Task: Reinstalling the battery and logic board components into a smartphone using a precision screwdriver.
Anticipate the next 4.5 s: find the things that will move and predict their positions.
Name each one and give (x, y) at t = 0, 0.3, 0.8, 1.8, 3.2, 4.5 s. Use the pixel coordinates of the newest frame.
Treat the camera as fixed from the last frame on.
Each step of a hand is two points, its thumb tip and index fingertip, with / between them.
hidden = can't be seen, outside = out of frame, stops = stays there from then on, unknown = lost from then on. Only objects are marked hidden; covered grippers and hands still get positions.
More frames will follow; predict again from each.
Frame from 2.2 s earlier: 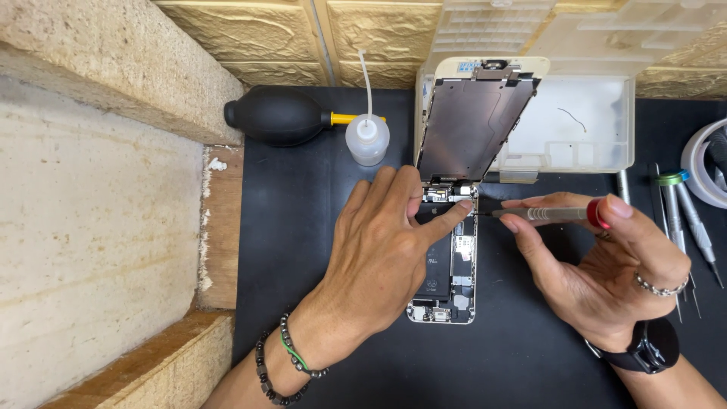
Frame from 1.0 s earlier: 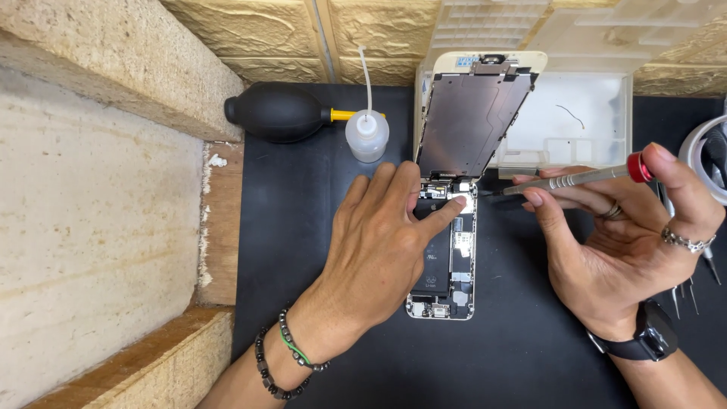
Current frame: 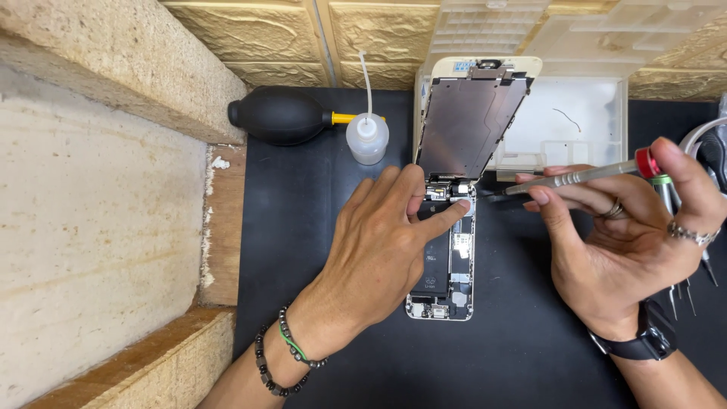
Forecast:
silver precision screwdriver with red cap: (577, 177) (604, 163) (613, 197) (608, 195) (606, 199) (602, 170)
left hand: (403, 212)/(465, 200) (441, 213)/(467, 196) (494, 258)/(491, 240) (487, 245)/(483, 238) (485, 243)/(482, 236) (439, 218)/(448, 216)
right hand: (541, 183)/(657, 146) (578, 171)/(706, 120) (577, 208)/outside (575, 206)/outside (571, 209)/outside (568, 179)/(695, 133)

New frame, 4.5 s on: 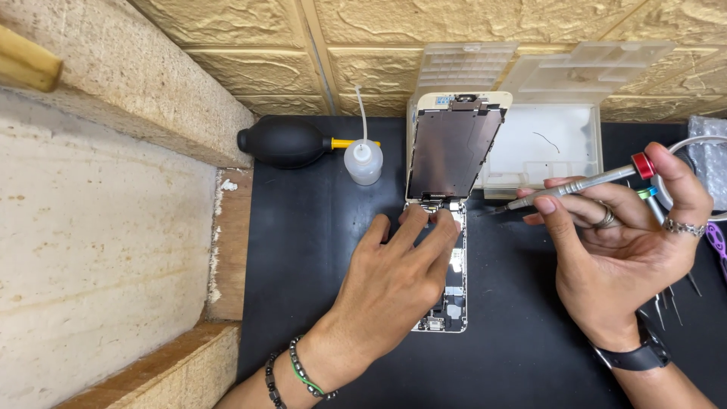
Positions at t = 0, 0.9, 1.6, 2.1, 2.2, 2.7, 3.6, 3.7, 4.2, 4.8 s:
silver precision screwdriver with red cap: (575, 187) (540, 206) (532, 208) (524, 214) (523, 212) (510, 211) (510, 222) (512, 223) (515, 221) (518, 221)
left hand: (429, 233)/(438, 231) (403, 239)/(453, 217) (398, 240)/(453, 218) (399, 239)/(453, 218) (400, 239)/(453, 218) (396, 241)/(455, 216) (392, 240)/(455, 217) (392, 238)/(455, 217) (389, 240)/(454, 217) (395, 239)/(451, 218)
right hand: (547, 196)/(649, 155) (512, 216)/(595, 182) (503, 221)/(584, 194) (497, 220)/(574, 203) (502, 221)/(571, 201) (503, 220)/(555, 199) (490, 225)/(560, 217) (489, 224)/(561, 221) (504, 222)/(568, 213) (503, 222)/(577, 207)

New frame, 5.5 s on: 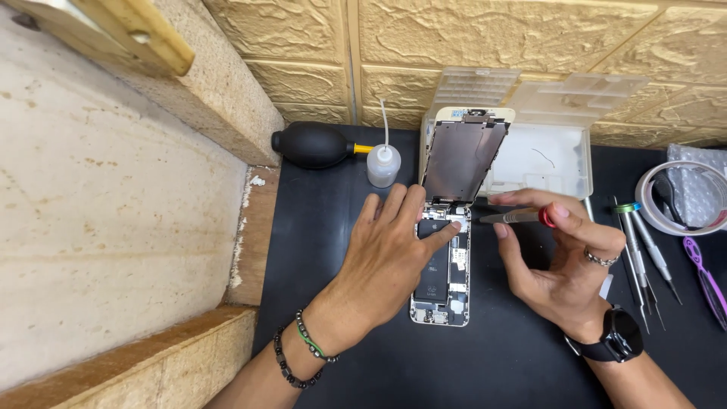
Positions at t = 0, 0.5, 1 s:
silver precision screwdriver with red cap: (516, 216) (525, 217) (544, 204)
right hand: (501, 223)/(561, 208) (498, 224)/(566, 201) (516, 212)/(598, 193)

